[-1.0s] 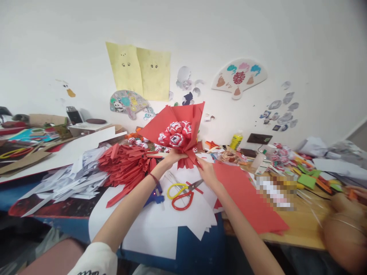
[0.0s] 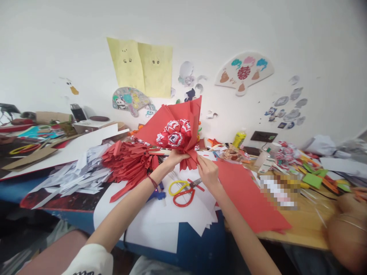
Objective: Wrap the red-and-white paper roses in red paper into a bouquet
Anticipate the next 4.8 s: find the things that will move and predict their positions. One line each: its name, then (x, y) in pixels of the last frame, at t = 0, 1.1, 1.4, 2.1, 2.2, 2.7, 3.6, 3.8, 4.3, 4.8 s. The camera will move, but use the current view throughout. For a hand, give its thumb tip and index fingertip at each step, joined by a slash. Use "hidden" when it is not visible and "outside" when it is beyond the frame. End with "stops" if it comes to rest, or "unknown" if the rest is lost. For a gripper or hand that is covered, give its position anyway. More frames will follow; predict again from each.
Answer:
paper rose bouquet in red wrapping: (178, 135) (188, 123) (187, 122) (179, 123) (175, 124) (172, 121) (193, 130) (198, 130) (201, 113) (191, 104)
right hand: (200, 162)/(196, 155) (197, 145)/(196, 143) (195, 144)/(194, 142) (196, 154)/(193, 145) (194, 156)/(193, 155) (189, 155)/(190, 140) (191, 144)/(188, 141) (194, 142)/(192, 138) (191, 132)/(196, 122) (196, 122)/(203, 116)

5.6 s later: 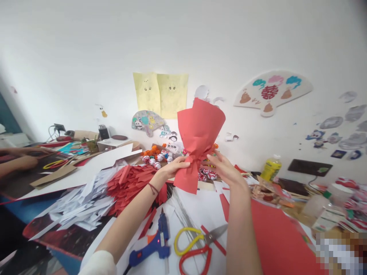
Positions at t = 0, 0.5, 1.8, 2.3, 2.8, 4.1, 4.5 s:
paper rose bouquet in red wrapping: (197, 140) (197, 134) (196, 149) (206, 157) (208, 158) (221, 141) (238, 142)
left hand: (190, 165)/(195, 163) (201, 160)/(192, 151) (197, 170)/(194, 162) (201, 164)/(200, 158) unknown
right hand: (208, 155)/(206, 149) (201, 155)/(204, 144) (198, 159)/(202, 148) (208, 168)/(214, 154) (203, 175)/(205, 163) (209, 153)/(222, 146) (225, 150)/(228, 149)

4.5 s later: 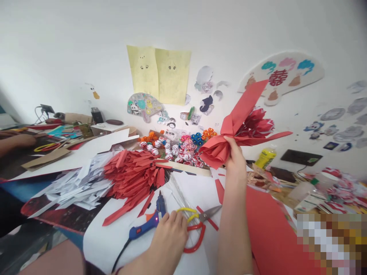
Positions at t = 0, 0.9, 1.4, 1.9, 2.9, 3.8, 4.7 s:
paper rose bouquet in red wrapping: (241, 128) (306, 146) (311, 152) (306, 150) (303, 152) (296, 153) (291, 150)
red and yellow handled scissors: (196, 223) (192, 224) (189, 207) (194, 197) (203, 179) (204, 177) (200, 171)
left hand: (181, 227)/(183, 227) (178, 239)/(182, 234) (191, 227)/(192, 217) unknown
right hand: (226, 137)/(229, 136) (268, 140)/(273, 138) (264, 143)/(269, 140) (265, 137)/(268, 131) (264, 139)/(268, 133) (262, 141)/(265, 133) (258, 140)/(260, 133)

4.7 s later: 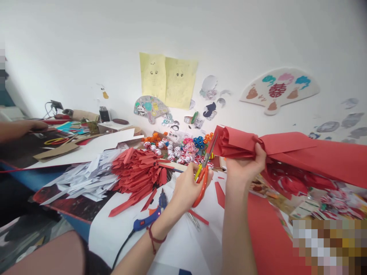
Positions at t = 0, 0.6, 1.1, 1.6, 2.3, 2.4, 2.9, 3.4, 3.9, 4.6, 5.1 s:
paper rose bouquet in red wrapping: (284, 154) (278, 152) (278, 152) (277, 151) (283, 155) (283, 154) (279, 153) (277, 153) (277, 153) (283, 155) (283, 153)
red and yellow handled scissors: (203, 170) (203, 163) (203, 162) (203, 160) (199, 168) (199, 168) (206, 161) (206, 161) (206, 160) (202, 163) (206, 162)
left hand: (212, 170)/(201, 175) (211, 163)/(201, 170) (210, 165)/(199, 171) (210, 162)/(199, 168) (213, 168)/(205, 174) (211, 167)/(206, 174) (215, 162)/(205, 167) (215, 162)/(205, 167) (215, 162)/(205, 167) (211, 164)/(202, 169) (216, 163)/(206, 167)
right hand: (256, 144)/(258, 139) (250, 144)/(251, 137) (251, 143)/(252, 137) (249, 143)/(250, 137) (257, 145)/(259, 140) (256, 145)/(258, 140) (250, 144)/(251, 138) (249, 144)/(250, 138) (250, 144)/(251, 138) (256, 145)/(258, 140) (255, 145)/(257, 139)

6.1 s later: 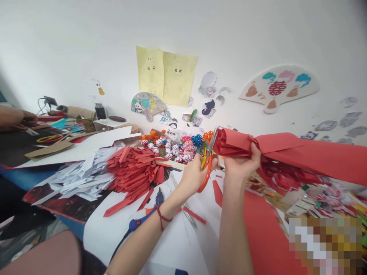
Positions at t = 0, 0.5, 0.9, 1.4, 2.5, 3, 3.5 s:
paper rose bouquet in red wrapping: (280, 154) (280, 154) (282, 155) (287, 148) (234, 127) (216, 130) (195, 134)
red and yellow handled scissors: (208, 159) (208, 159) (209, 160) (199, 183) (183, 151) (186, 161) (185, 161)
left hand: (218, 160)/(206, 166) (218, 162)/(207, 166) (220, 162)/(208, 168) (208, 173)/(210, 189) (197, 159)/(189, 157) (196, 168)/(186, 162) (201, 168)/(186, 159)
right hand: (252, 144)/(253, 138) (251, 144)/(254, 139) (253, 145)/(256, 140) (258, 144)/(263, 140) (218, 144)/(237, 134) (208, 147)/(223, 135) (208, 144)/(208, 136)

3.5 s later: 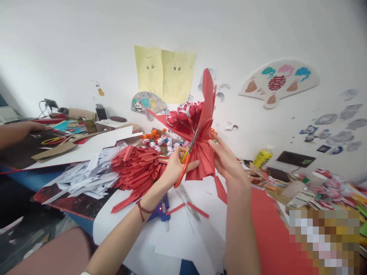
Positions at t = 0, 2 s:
paper rose bouquet in red wrapping: (196, 131) (235, 185)
red and yellow handled scissors: (187, 157) (184, 186)
left hand: (203, 163)/(188, 156) (190, 187)/(183, 185)
right hand: (209, 140)/(209, 132) (222, 172)/(220, 171)

